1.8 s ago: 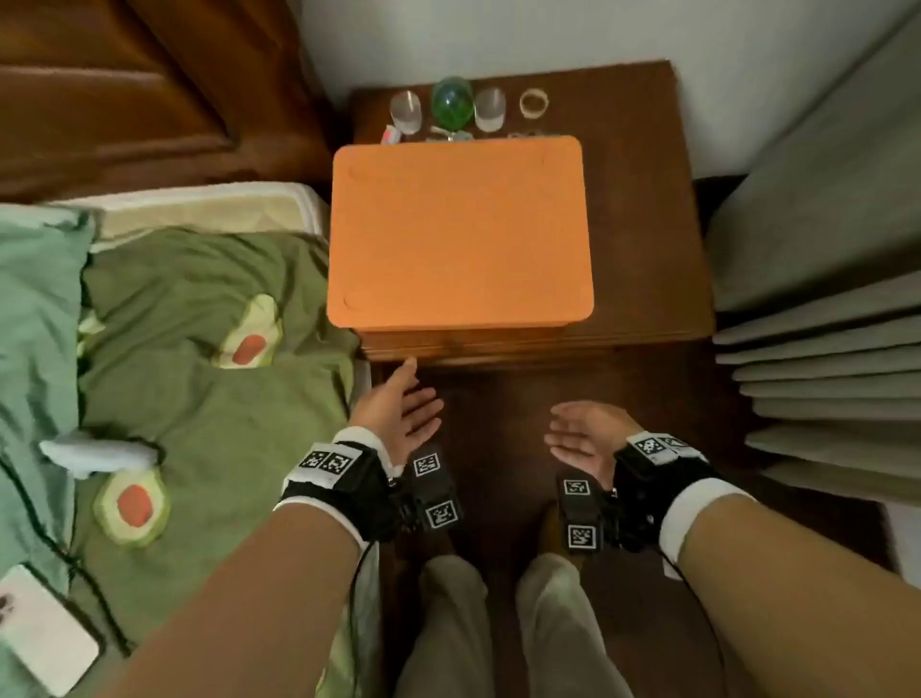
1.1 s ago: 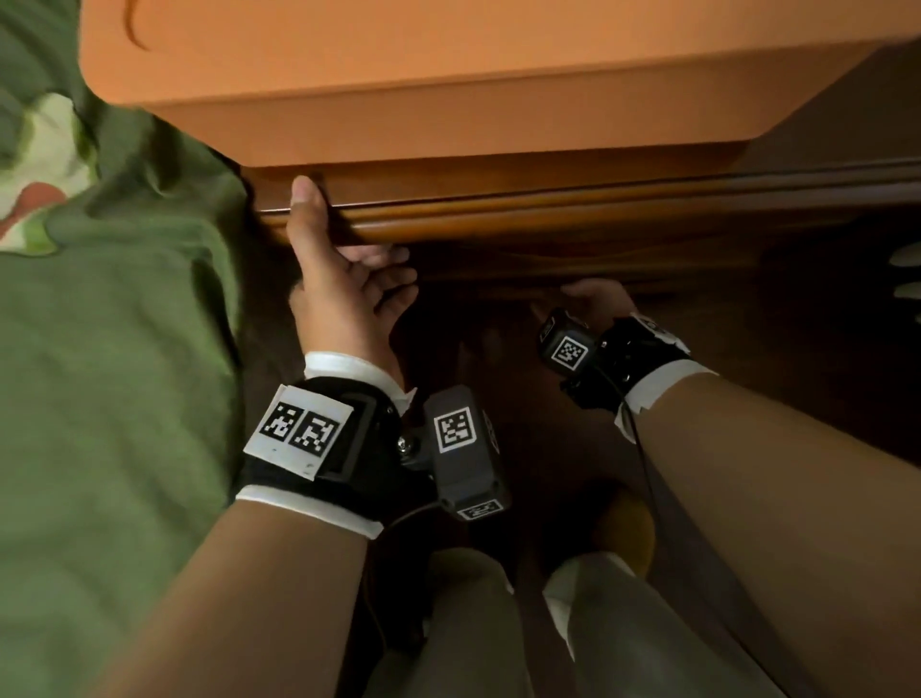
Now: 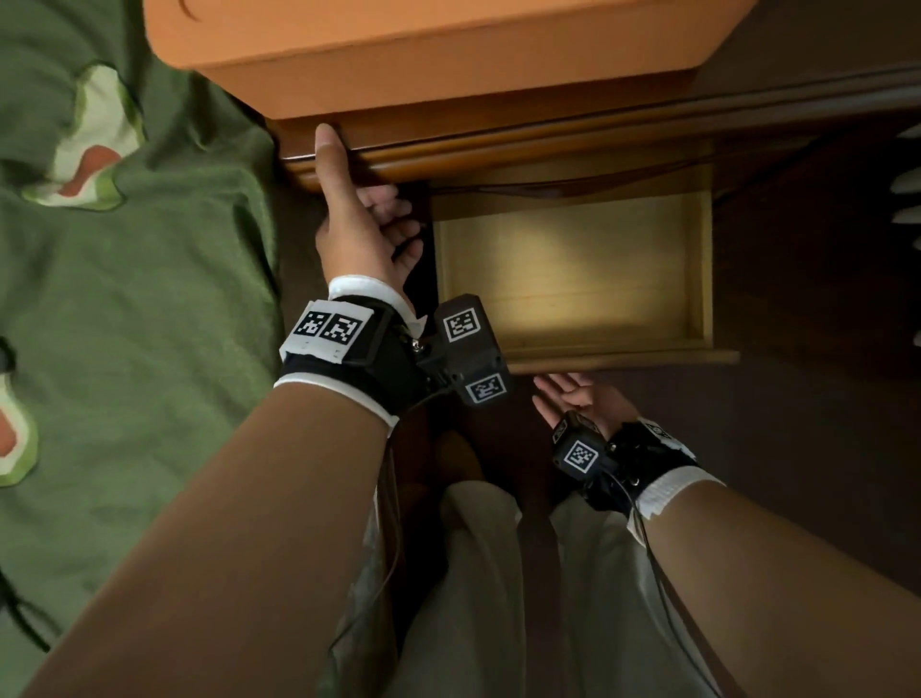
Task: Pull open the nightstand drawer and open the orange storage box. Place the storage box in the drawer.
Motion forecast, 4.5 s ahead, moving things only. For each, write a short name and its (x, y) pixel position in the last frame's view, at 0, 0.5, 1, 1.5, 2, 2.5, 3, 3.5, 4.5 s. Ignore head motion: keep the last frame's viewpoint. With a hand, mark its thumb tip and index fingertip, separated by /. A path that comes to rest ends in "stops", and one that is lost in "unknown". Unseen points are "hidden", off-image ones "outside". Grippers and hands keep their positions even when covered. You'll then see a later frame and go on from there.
orange box lid: (417, 22) (417, 22) outside outside outside outside outside stops
orange compartment storage box: (460, 75) (460, 75) (460, 75) (460, 75) (460, 75) (460, 75) (460, 75) outside (595, 354)
left hand: (330, 141)/(399, 198) (66, 88)/(157, 155) outside unknown
right hand: (567, 410)/(564, 378) (873, 36)/outside outside unknown

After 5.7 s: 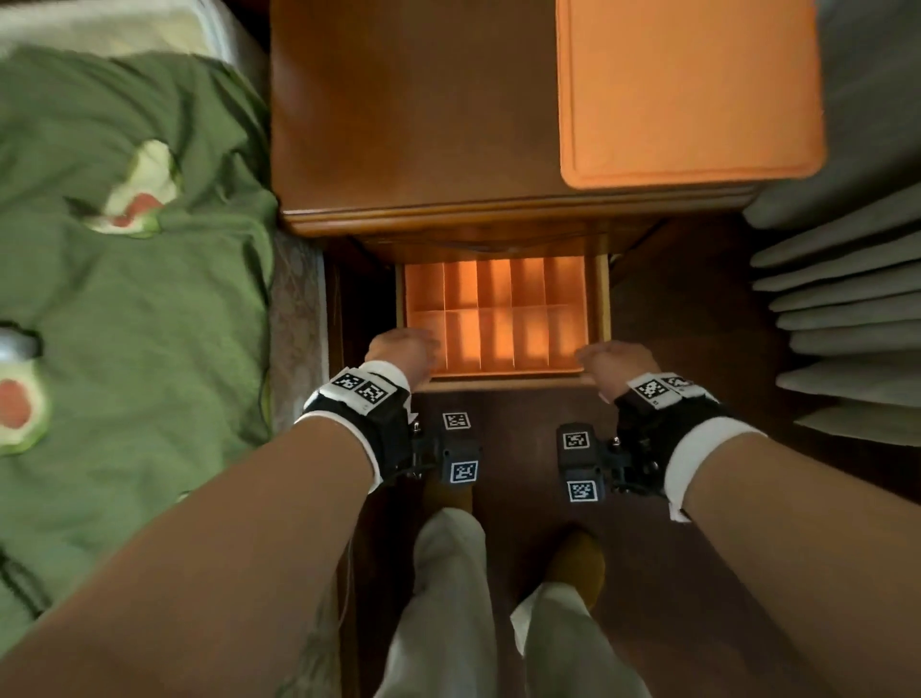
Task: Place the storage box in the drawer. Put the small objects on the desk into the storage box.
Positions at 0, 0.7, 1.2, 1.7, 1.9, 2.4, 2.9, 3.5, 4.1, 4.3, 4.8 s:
small clear round container: outside outside outside outside (440, 70) (499, 344) (509, 334) (545, 335) (554, 342) (557, 344) (564, 349)
small clear round container: outside outside outside outside outside (571, 334) hidden hidden hidden hidden hidden
left hand: (425, 351)/(424, 340) outside outside outside (444, 41)/(435, 44) (519, 335)/(496, 332) (524, 327)/(509, 326) (566, 322)/(546, 325) (513, 333)/(521, 325) (509, 329)/(516, 327) (506, 275)/(517, 277)
right hand: (581, 358)/(578, 353) outside outside outside outside (564, 336)/(575, 319) (557, 320)/(552, 293) (544, 354)/(538, 326) (556, 340)/(550, 336) (553, 342)/(548, 328) (558, 317)/(549, 319)

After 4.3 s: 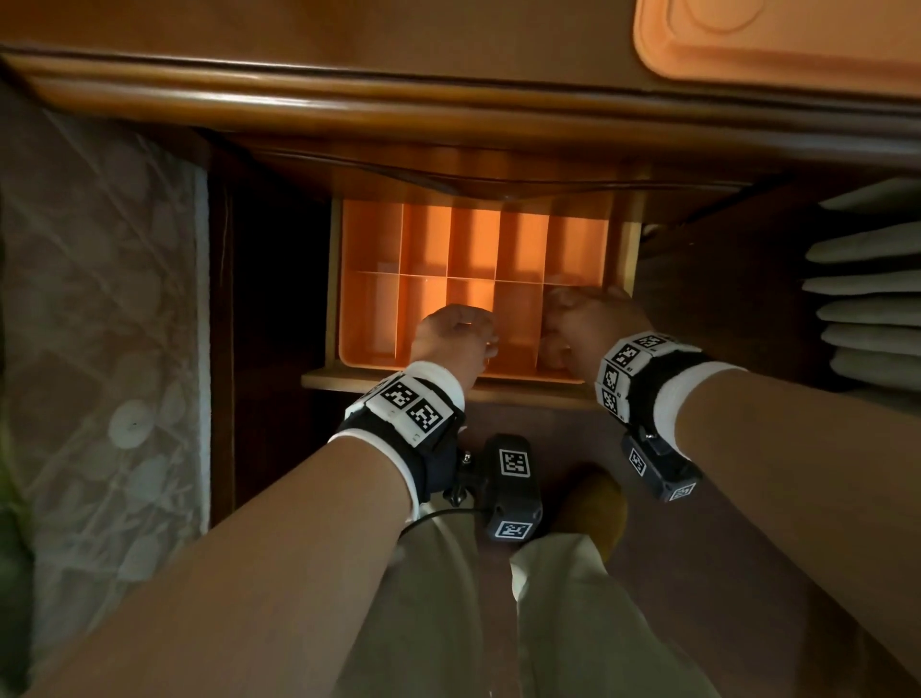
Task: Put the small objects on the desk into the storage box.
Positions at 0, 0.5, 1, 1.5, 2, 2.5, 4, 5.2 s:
bunch of shiny silver keys: outside outside outside outside outside outside (459, 341) (516, 342)
left hand: (485, 321)/(495, 318) (485, 252)/(504, 257) outside outside outside unknown
right hand: (545, 343)/(540, 320) (566, 338)/(549, 336) outside outside outside unknown

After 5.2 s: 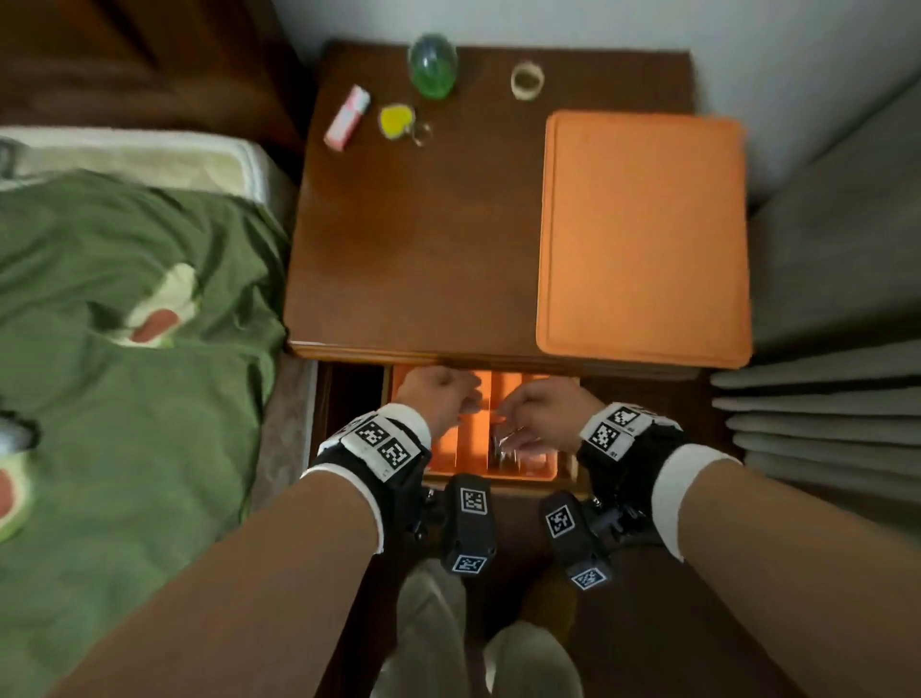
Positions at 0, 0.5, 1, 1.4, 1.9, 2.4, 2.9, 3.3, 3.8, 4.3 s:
green glass ball: (432, 66) (432, 66) (432, 68) (445, 96) (468, 408) (484, 444) (470, 436) stops
pink and white stick pack: (347, 118) (347, 118) (358, 103) (348, 116) (376, 363) (414, 436) (437, 434) (448, 437) stops
left hand: (469, 383)/(482, 382) (380, 171)/(373, 151) (364, 119)/(347, 100) (351, 119)/(347, 126) (377, 366)/(373, 368) (415, 435)/(412, 430) (436, 429)/(432, 426) (442, 423)/(438, 435) (427, 396)/(433, 408) (394, 169)/(390, 136)
right hand: (513, 419)/(500, 422) (494, 182)/(492, 167) (423, 93)/(425, 33) (414, 105)/(453, 77) (448, 423)/(456, 397) (476, 473)/(480, 430) (469, 457)/(464, 420) (468, 441)/(471, 414) (465, 409)/(458, 413) (521, 167)/(515, 147)

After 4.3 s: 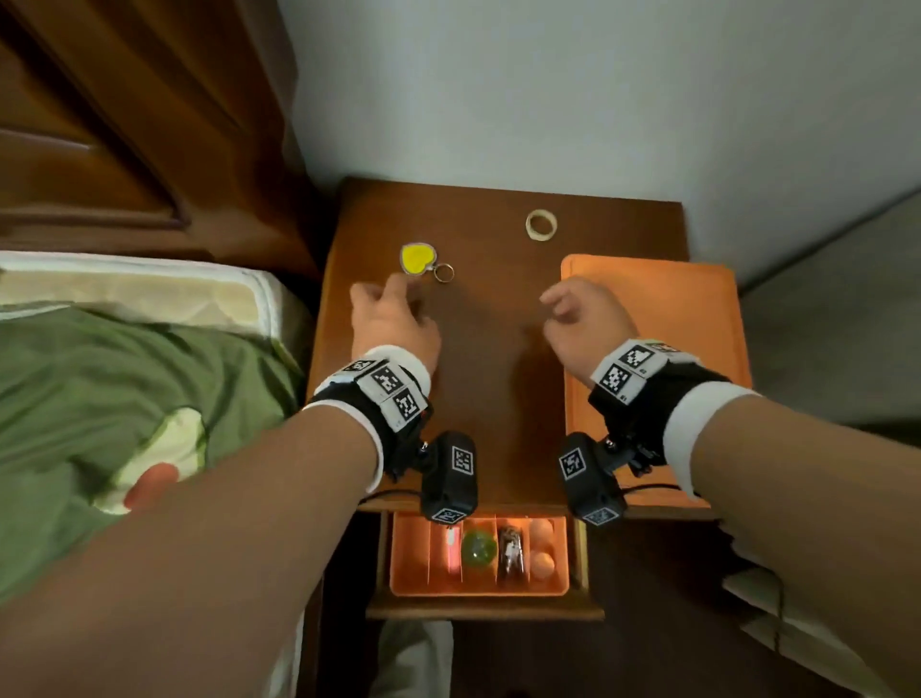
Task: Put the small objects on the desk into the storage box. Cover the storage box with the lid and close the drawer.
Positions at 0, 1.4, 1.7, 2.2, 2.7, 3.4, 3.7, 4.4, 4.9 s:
orange box lid: (659, 353) (659, 353) (659, 353) (659, 353) (659, 353) (659, 353) (659, 353) (615, 386) (525, 558)
yellow heart keychain: (419, 259) (388, 588) (390, 591) (426, 560) (549, 506) (536, 485) stops
small beige tape ring: (541, 224) (467, 597) (433, 563) hidden hidden hidden hidden hidden outside
left hand: (421, 318)/(416, 285) (400, 570)/(397, 571) (392, 579)/(386, 577) (420, 559)/(420, 547) (470, 539)/(470, 529) (493, 557)/(502, 552) (542, 549)/(553, 550) (497, 519)/(509, 535) (349, 640)/(383, 623)
right hand: (548, 324)/(540, 303) (460, 625)/(454, 594) (426, 578)/(432, 557) (427, 553)/(428, 526) (540, 510)/(540, 495) (578, 555)/(566, 552) (671, 484)/(630, 522) (738, 584)/(728, 575) outside/(677, 681)

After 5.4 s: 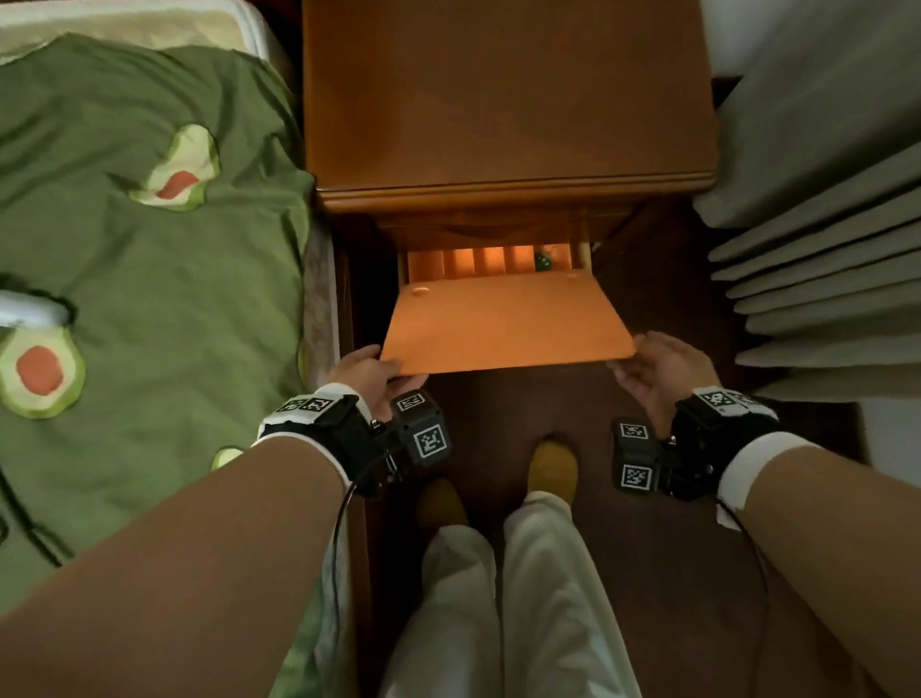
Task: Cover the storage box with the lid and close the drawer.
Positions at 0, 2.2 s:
wooden nightstand drawer: (497, 266) (501, 334)
orange box lid: (507, 322) (494, 284)
left hand: (396, 369)/(390, 348) (427, 328)/(429, 341)
right hand: (636, 348)/(641, 331) (587, 334)/(580, 329)

